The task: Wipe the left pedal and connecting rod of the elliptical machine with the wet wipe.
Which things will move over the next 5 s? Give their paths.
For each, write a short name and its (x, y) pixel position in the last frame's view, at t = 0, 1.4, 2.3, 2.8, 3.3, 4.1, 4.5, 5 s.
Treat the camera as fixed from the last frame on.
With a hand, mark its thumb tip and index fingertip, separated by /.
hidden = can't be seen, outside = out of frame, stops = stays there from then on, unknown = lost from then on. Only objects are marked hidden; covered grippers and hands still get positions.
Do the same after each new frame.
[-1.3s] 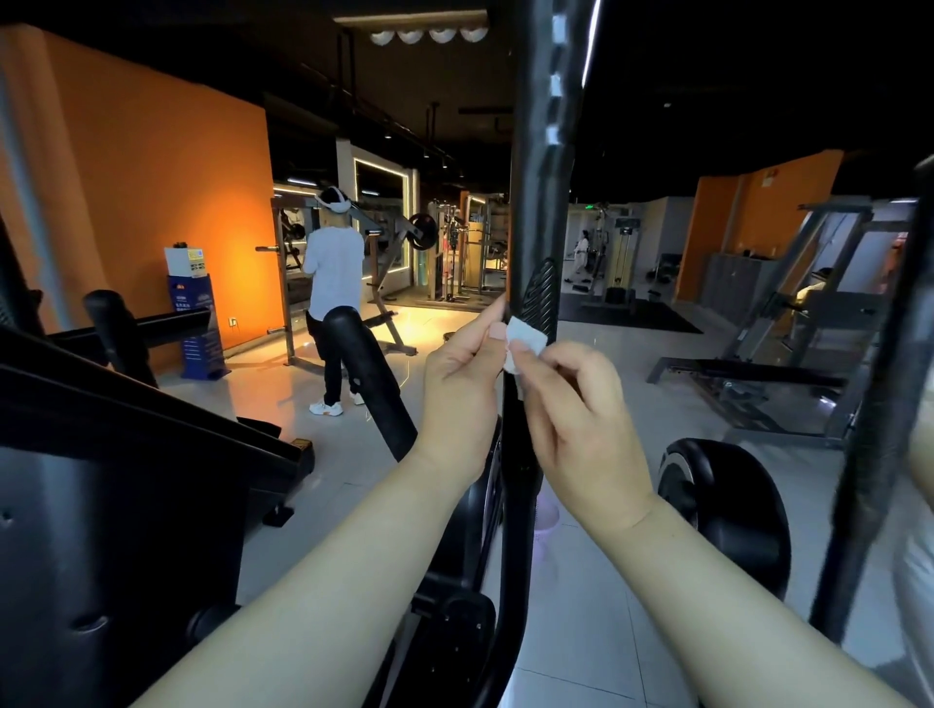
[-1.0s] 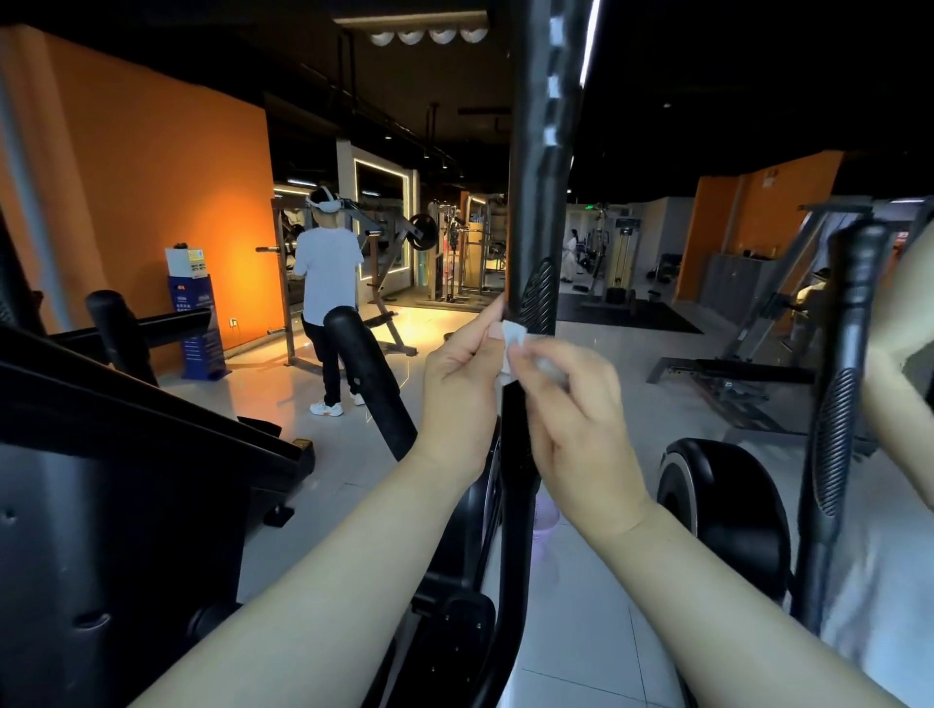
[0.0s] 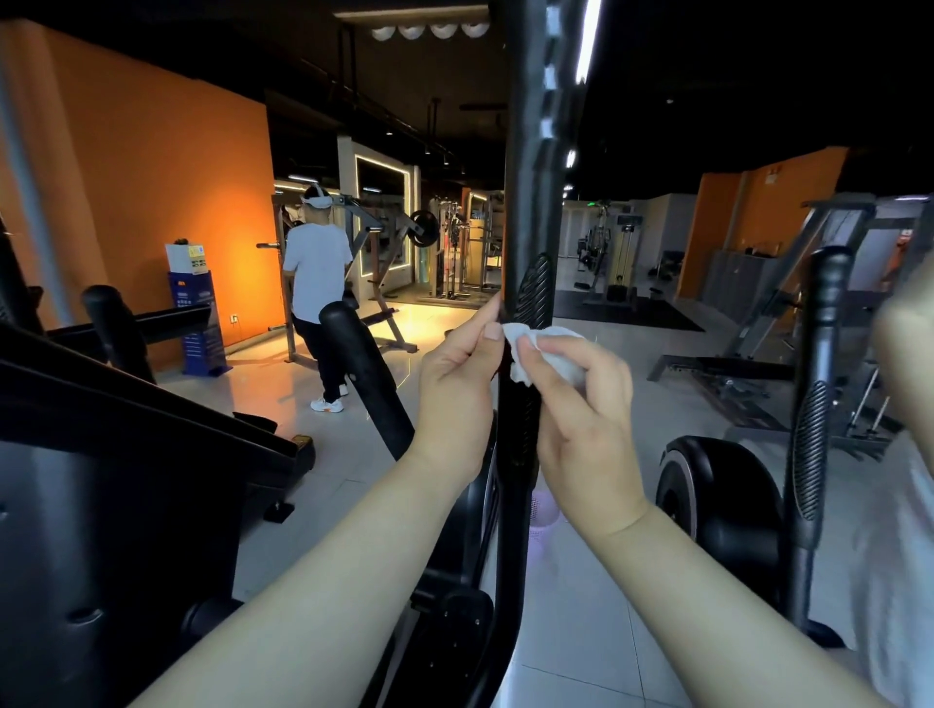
small white wet wipe: (537, 352) (528, 366) (517, 381) (531, 383) (524, 354) (515, 445) (507, 465) (530, 447)
left hand: (495, 332)/(508, 297) (498, 370)/(527, 339) (497, 371)/(515, 335) (496, 370)/(519, 339) (494, 368)/(511, 339) (496, 372)/(509, 336) (496, 373)/(514, 337) (495, 376)/(500, 338)
right hand: (551, 381)/(538, 335) (530, 390)/(520, 358) (544, 390)/(527, 360) (562, 393)/(541, 368) (550, 365)/(540, 336) (544, 463)/(524, 439) (515, 495)/(499, 467) (533, 470)/(528, 441)

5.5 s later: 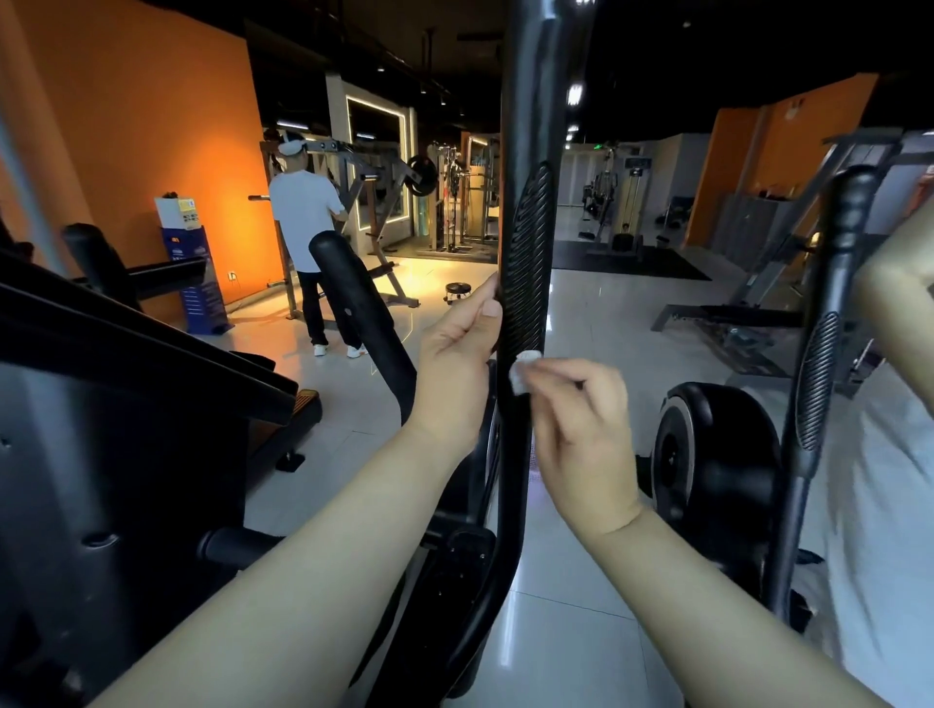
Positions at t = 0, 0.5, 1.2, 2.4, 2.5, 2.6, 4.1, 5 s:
small white wet wipe: (522, 371) (497, 381) (525, 342) (528, 245) (554, 201) (520, 208) (504, 245) (507, 239)
left hand: (493, 310)/(503, 271) (491, 313)/(497, 282) (489, 314)/(499, 277) (491, 272)/(507, 239) (492, 267)/(509, 234) (491, 271)/(510, 237) (481, 261)/(495, 221) (485, 295)/(503, 234)
right hand: (546, 384)/(531, 364) (518, 401)/(502, 378) (542, 355)/(531, 336) (552, 247)/(542, 227) (572, 201)/(563, 181) (532, 237)/(523, 220) (502, 271)/(497, 284) (532, 277)/(517, 245)

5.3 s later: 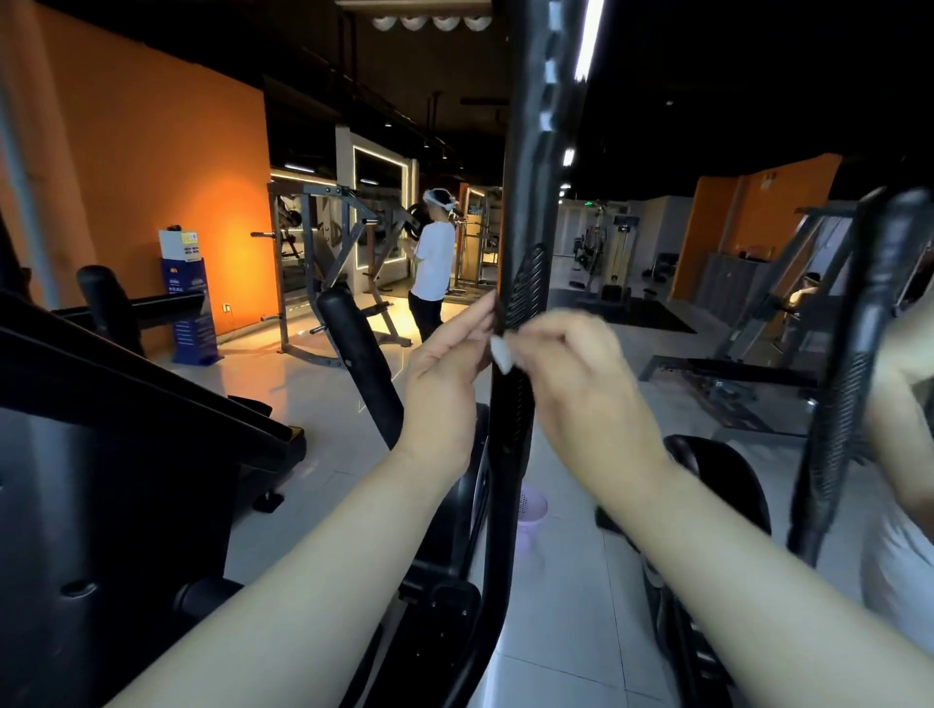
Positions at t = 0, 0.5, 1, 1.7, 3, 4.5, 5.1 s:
small white wet wipe: (502, 353) (507, 254) (519, 78) (505, 91) (499, 441) (498, 389) (502, 288)
left hand: (478, 347)/(500, 298) (495, 272)/(500, 229) (498, 170)/(502, 121) (510, 158)/(520, 101) (487, 395)/(486, 359) (488, 417)/(517, 392) (486, 353)/(495, 311)
right hand: (526, 367)/(513, 342) (550, 262)/(525, 240) (566, 90)/(552, 68) (554, 91)/(537, 69) (536, 449)/(514, 426) (532, 393)/(519, 373) (534, 315)/(524, 296)

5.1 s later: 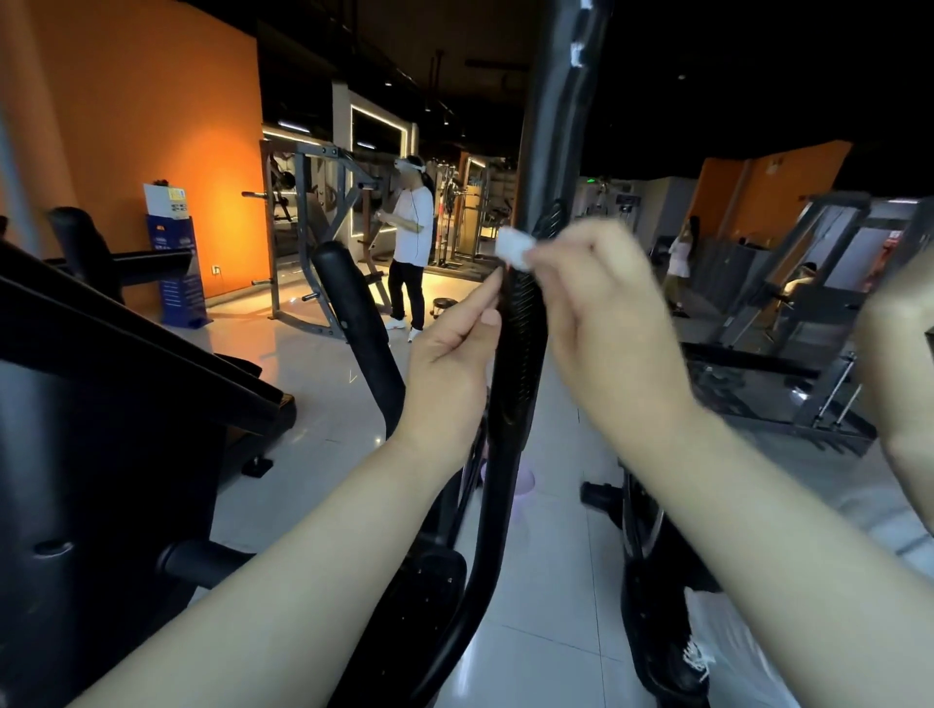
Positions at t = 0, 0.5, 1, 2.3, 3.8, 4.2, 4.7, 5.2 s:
small white wet wipe: (514, 247) (503, 330) (494, 397) (345, 316) (332, 293) (350, 312) (355, 352) (372, 385)
left hand: (492, 318)/(504, 274) (486, 373)/(511, 333) (483, 437)/(495, 394) (340, 328)/(342, 297) (339, 324)/(319, 289) (350, 347)/(322, 305) (346, 359)/(326, 335) (364, 395)/(370, 381)

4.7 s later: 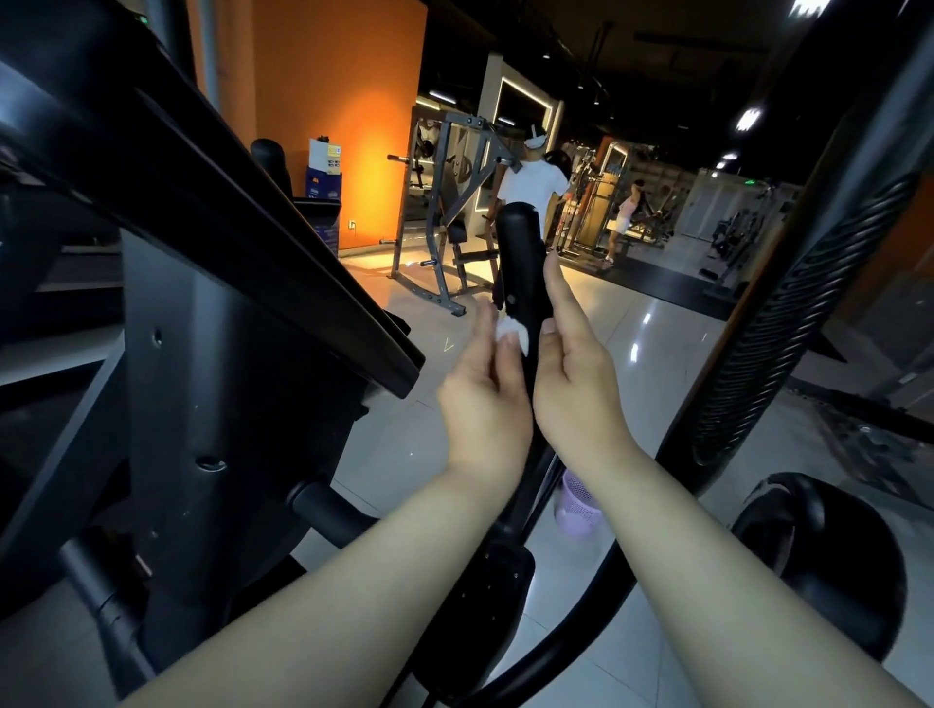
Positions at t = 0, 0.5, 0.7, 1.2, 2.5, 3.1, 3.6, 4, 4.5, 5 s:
small white wet wipe: (511, 331) (515, 371) (517, 384) hidden (445, 630) hidden hidden hidden hidden hidden
left hand: (501, 338)/(483, 306) (506, 380)/(512, 365) (510, 405)/(519, 388) (470, 494)/(503, 468) (433, 632)/(444, 576) outside outside outside outside/(387, 696) outside/(445, 677)
right hand: (545, 325)/(552, 251) (542, 350)/(556, 275) (545, 363)/(561, 287) (530, 428)/(548, 348) (446, 640)/(437, 599) outside/(473, 701) outside outside outside (557, 688)/(525, 644)

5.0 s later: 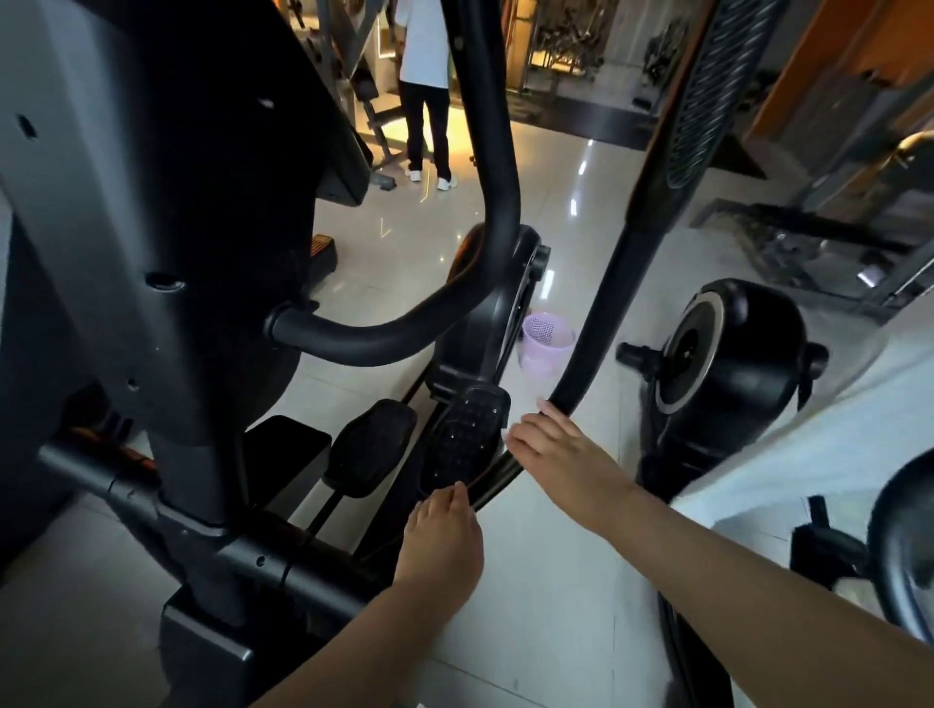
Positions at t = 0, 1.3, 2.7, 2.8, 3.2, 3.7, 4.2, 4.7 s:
small white wet wipe: hidden hidden (594, 343) (602, 338) (614, 286) (600, 307) (579, 379) (536, 443)
left hand: (464, 502)/(455, 468) (583, 347)/(612, 334) (589, 334)/(585, 297) (590, 317)/(588, 284) (607, 275)/(602, 237) (589, 294)/(597, 268) (573, 370)/(561, 333) (525, 435)/(531, 426)
right hand: (552, 448)/(520, 427) (613, 338)/(581, 308) (649, 281)/(611, 236) (657, 289)/(615, 241) (676, 242)/(664, 164) (650, 264)/(637, 189) (643, 310)/(594, 266) (620, 348)/(573, 315)

